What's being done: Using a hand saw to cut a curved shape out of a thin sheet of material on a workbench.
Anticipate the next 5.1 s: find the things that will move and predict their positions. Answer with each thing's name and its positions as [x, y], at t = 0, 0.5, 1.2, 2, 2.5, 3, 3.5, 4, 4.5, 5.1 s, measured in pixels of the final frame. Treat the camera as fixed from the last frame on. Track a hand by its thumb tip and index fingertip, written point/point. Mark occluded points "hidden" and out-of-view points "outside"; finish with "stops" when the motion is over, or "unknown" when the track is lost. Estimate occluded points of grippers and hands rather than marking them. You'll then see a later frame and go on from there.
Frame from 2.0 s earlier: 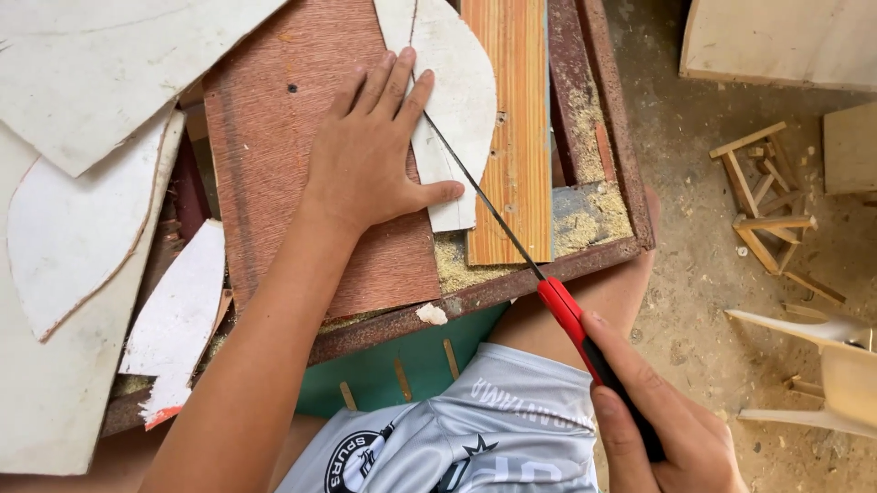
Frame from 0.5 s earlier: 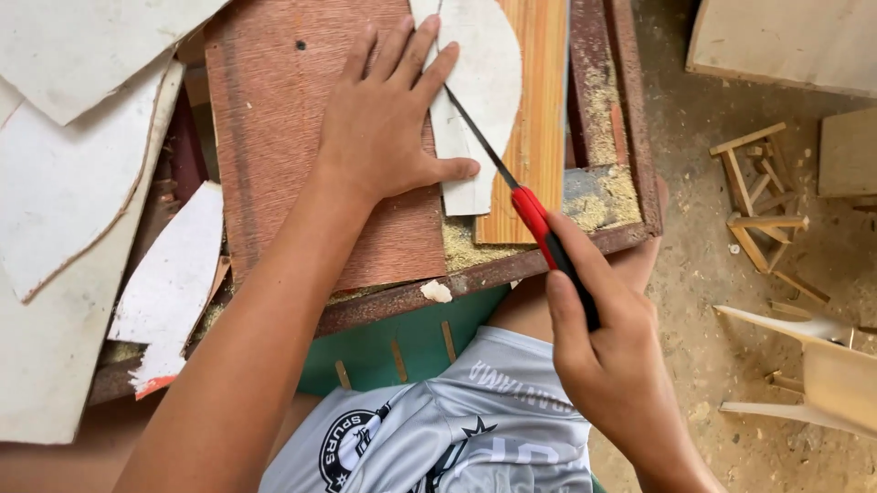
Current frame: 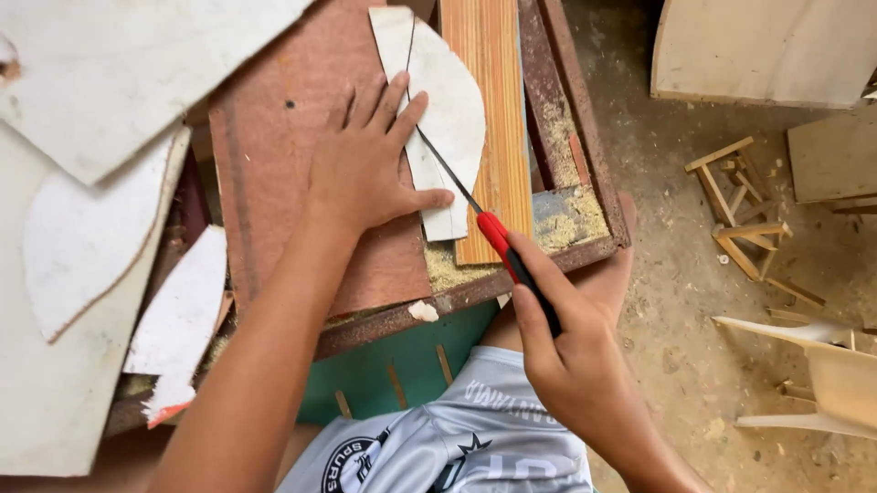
red and black hand saw: [488, 223] [507, 234] [512, 258] [518, 225] [515, 245] [506, 213] [488, 201] [504, 229] [535, 261] [474, 201]
left hand: [455, 198]/[425, 90] [457, 196]/[425, 90] [457, 201]/[433, 98] [459, 200]/[416, 80] [463, 211]/[444, 104] [462, 209]/[439, 95] [463, 218]/[452, 101] [464, 213]/[447, 105] stops
right hand: [531, 295]/[516, 230] [547, 317]/[533, 249] [549, 334]/[538, 267] [560, 306]/[545, 237] [556, 326]/[545, 261] [555, 278]/[539, 225] [528, 277]/[512, 206] [561, 319]/[550, 253] [592, 362]/[588, 299] [509, 269]/[498, 214]

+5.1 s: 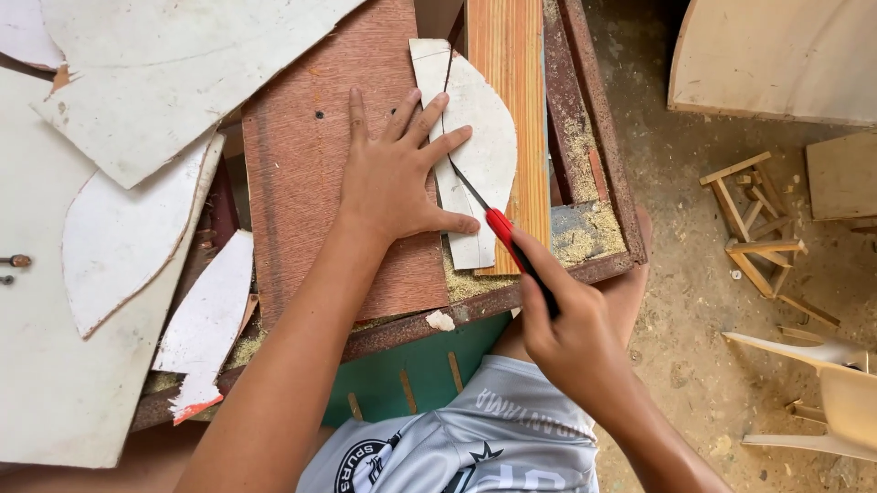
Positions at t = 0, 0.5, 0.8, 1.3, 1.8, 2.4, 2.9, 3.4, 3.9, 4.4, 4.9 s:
red and black hand saw: [496, 219] [526, 200] [558, 209] [620, 242] [537, 230] [738, 180] [714, 206] [665, 238] [636, 255] [563, 298] [573, 327]
curved white plywood piece with saw cut: [467, 151] [531, 127] [548, 131] [644, 189] [588, 92] [552, 180] [452, 161] [452, 150] [454, 136] [459, 125] [458, 131]
left hand: [484, 234]/[472, 128] [465, 175]/[448, 156] [505, 221]/[487, 241] [487, 280]/[452, 286] [468, 227]/[446, 240] [422, 269]/[399, 273] [447, 208]/[458, 239] [489, 209]/[429, 172] [485, 261]/[462, 129] [478, 225]/[442, 98] [431, 163]/[468, 102]
right hand: [529, 287]/[519, 232] [543, 288]/[553, 237] [613, 284]/[602, 237] [803, 280]/[797, 271] [598, 357]/[547, 282] [732, 227]/[728, 256] [682, 262]/[673, 248] [660, 280]/[627, 255] [631, 296]/[602, 270] [590, 358]/[576, 294] [599, 390]/[580, 326]

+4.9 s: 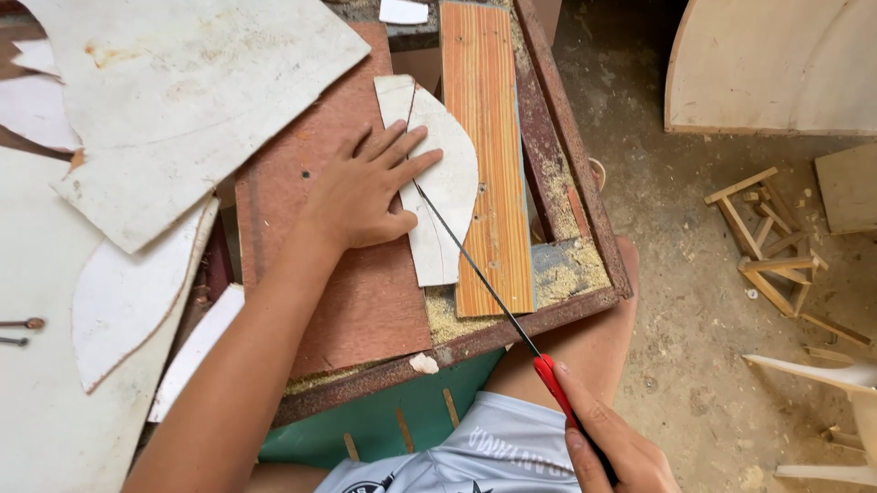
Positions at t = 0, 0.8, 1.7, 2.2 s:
red and black hand saw: [544, 366] [515, 357] [500, 334] [505, 343]
right hand: [571, 429]/[550, 365] [541, 435]/[523, 354] [523, 406]/[508, 325] [528, 413]/[514, 335]

